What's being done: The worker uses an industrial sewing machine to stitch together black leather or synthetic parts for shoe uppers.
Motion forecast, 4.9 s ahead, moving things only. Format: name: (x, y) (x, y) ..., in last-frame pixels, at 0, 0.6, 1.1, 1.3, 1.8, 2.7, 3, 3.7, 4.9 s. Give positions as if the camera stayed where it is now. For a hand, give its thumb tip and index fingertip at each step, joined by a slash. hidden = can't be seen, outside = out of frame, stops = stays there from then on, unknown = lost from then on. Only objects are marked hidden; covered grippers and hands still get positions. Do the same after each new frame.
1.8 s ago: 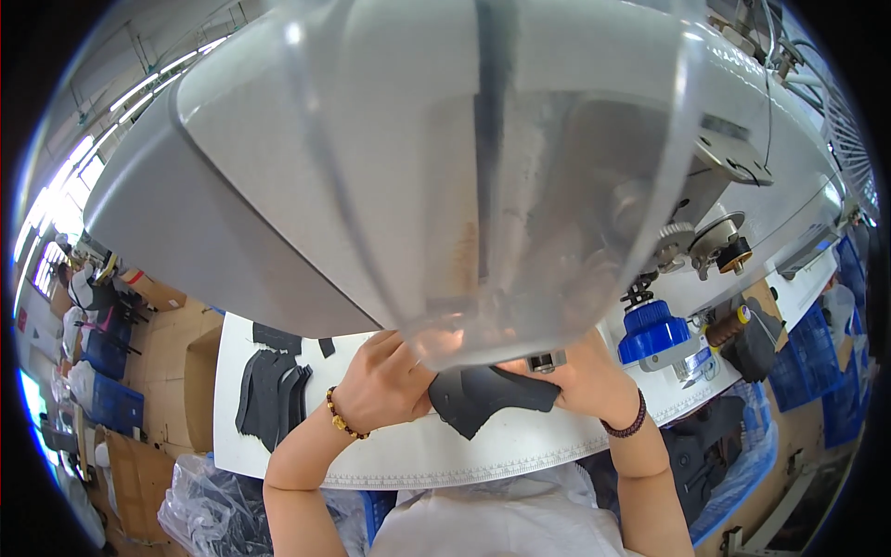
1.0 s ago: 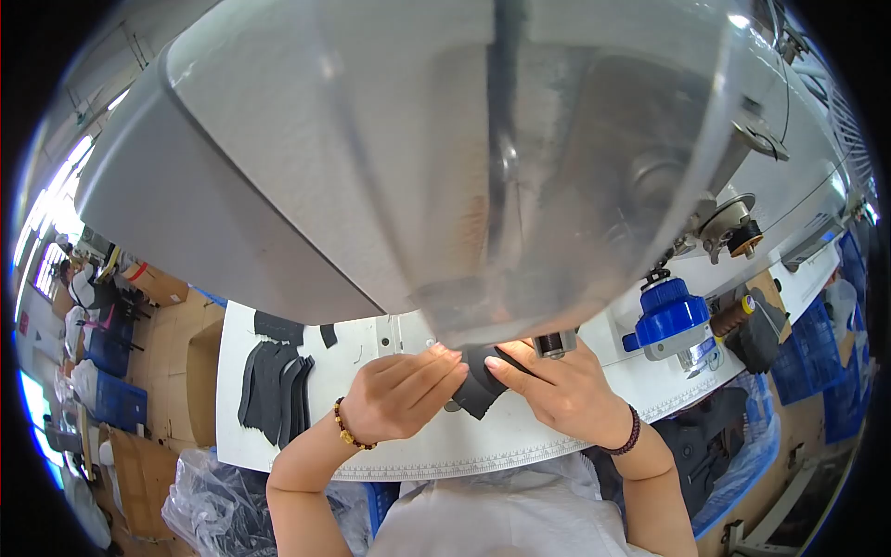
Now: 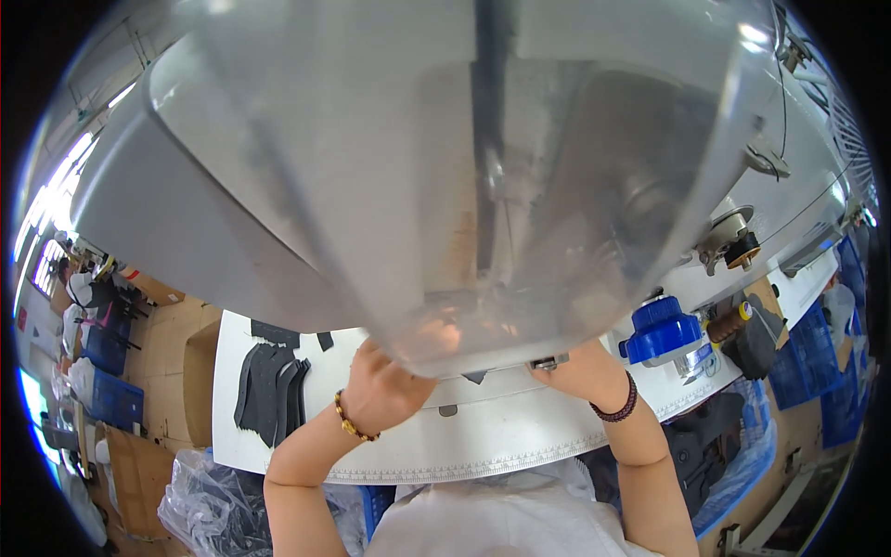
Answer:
black shoe upper: (477, 370) hidden hidden hidden hidden (547, 350) (544, 361) (570, 383) (524, 367)
left hand: (440, 363)/(451, 350) (456, 381)/(477, 369) (453, 379)/(462, 372) (441, 375)/(448, 366) (434, 359)/(445, 349) (430, 329)/(434, 326) (438, 335)/(442, 332) (523, 438)/(515, 435) (363, 367)/(380, 335)
right hand: (517, 344)/(497, 329) (525, 347)/(508, 336) (518, 349)/(506, 327) (513, 353)/(506, 330) (500, 352)/(496, 337) (505, 339)/(492, 327) (566, 315)/(543, 294) (625, 318)/(624, 284) (542, 314)/(548, 294)

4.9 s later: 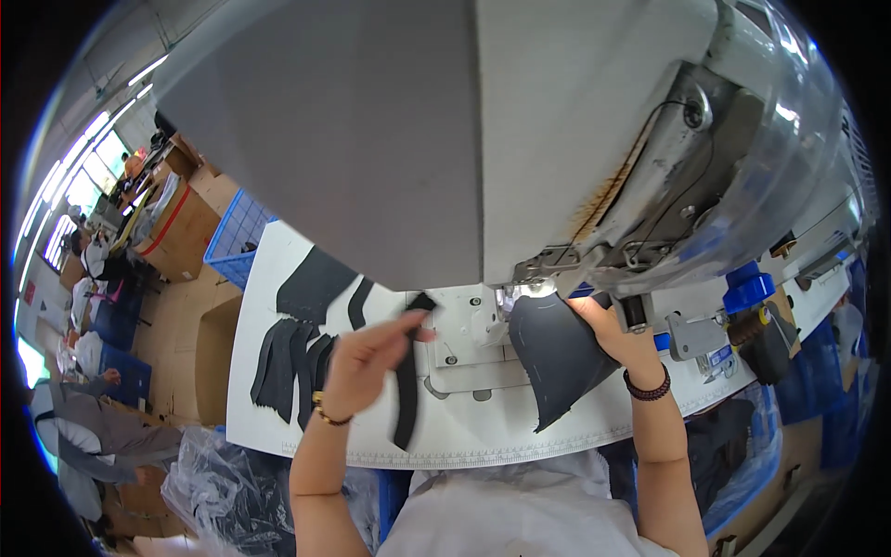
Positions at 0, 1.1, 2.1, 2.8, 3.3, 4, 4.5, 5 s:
black shoe upper: (560, 354) (568, 368) hidden (572, 370) (570, 363) (583, 357) (573, 356) (546, 365)
curved black leather strip: (408, 373) (523, 384) (542, 380) (559, 380) (493, 359) (559, 382) (540, 374) (492, 381)
left hand: (400, 348)/(420, 315) (484, 357)/(502, 334) (486, 342)/(509, 320) (488, 338)/(512, 318) (477, 336)/(494, 312) (509, 363)/(528, 345) (492, 345)/(510, 336) (492, 356)/(503, 340)
right hand: (580, 302)/(585, 283) (560, 317)/(563, 295) unknown

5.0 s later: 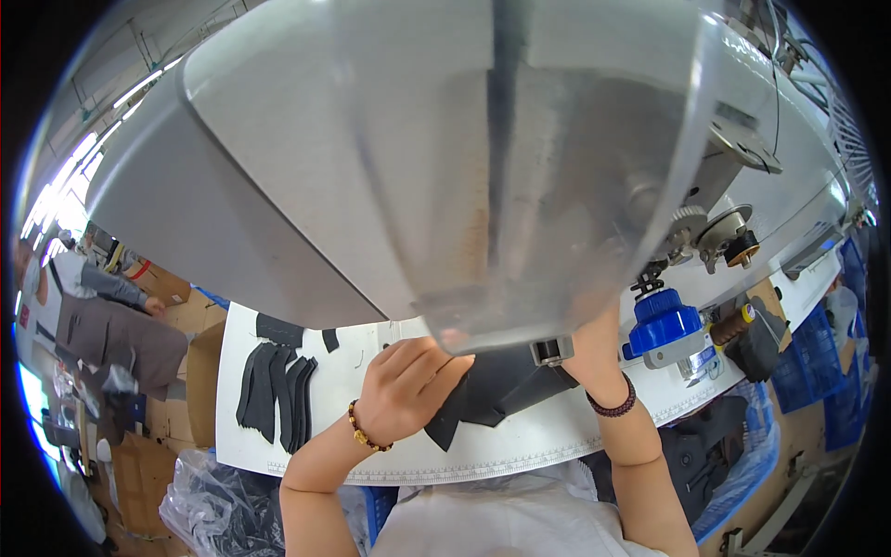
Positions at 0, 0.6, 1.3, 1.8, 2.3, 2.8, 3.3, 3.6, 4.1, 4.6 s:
black shoe upper: (507, 382) (515, 372) (505, 374) (519, 335) (521, 336) (533, 334) (534, 338) (513, 355) (526, 355) (518, 351)
curved black leather strip: (454, 398) (454, 396) (447, 382) (456, 371) (485, 373) (501, 378) (496, 378) (474, 376) (460, 379) (464, 380)
left hand: (454, 373)/(462, 359) (448, 380)/(461, 363) (449, 363)/(455, 344) (499, 443)/(499, 399) (514, 413)/(506, 407) (519, 417)/(514, 399) (516, 417)/(516, 407) (514, 423)/(521, 422) (501, 453)/(510, 443) (444, 393)/(456, 388)
right hand: (541, 297)/(544, 288) (535, 308)/(534, 293) (535, 279)/(536, 263) (504, 409)/(521, 392) (537, 410)/(547, 406) (491, 408)/(515, 379) (518, 401)/(516, 393) (562, 311)/(564, 310) (512, 440)/(497, 419) (507, 425)/(503, 408)

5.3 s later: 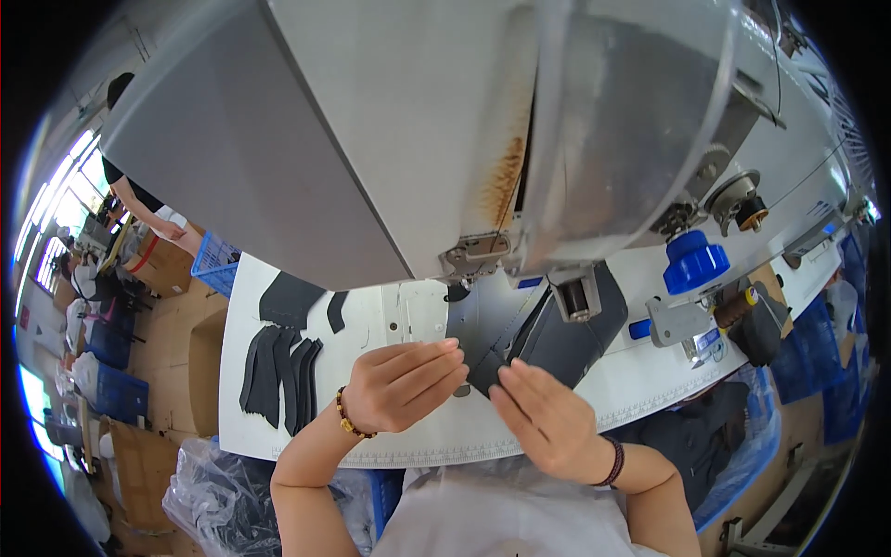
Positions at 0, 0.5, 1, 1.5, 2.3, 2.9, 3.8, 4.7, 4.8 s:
black shoe upper: (537, 323) (534, 328) (525, 327) (515, 327) (492, 315) (494, 301) hidden (565, 319) (569, 319)
curved black leather strip: (475, 354) (484, 337) hidden hidden (475, 315) (477, 299) hidden hidden hidden
left hand: (450, 376)/(457, 368) (457, 360)/(467, 355) (451, 335)/(468, 324) (446, 330)/(465, 314) (446, 336)/(461, 325) (450, 321)/(464, 309) (435, 307)/(438, 309) (494, 372)/(496, 373) (500, 362)/(515, 371)
right hand: (516, 413)/(505, 390) (530, 388)/(518, 366) (540, 357)/(516, 336) (525, 345)/(511, 328) (533, 358)/(519, 340) (546, 338)/(524, 318) (538, 301)/(528, 282) (503, 380)/(496, 356) (508, 397)/(499, 373)

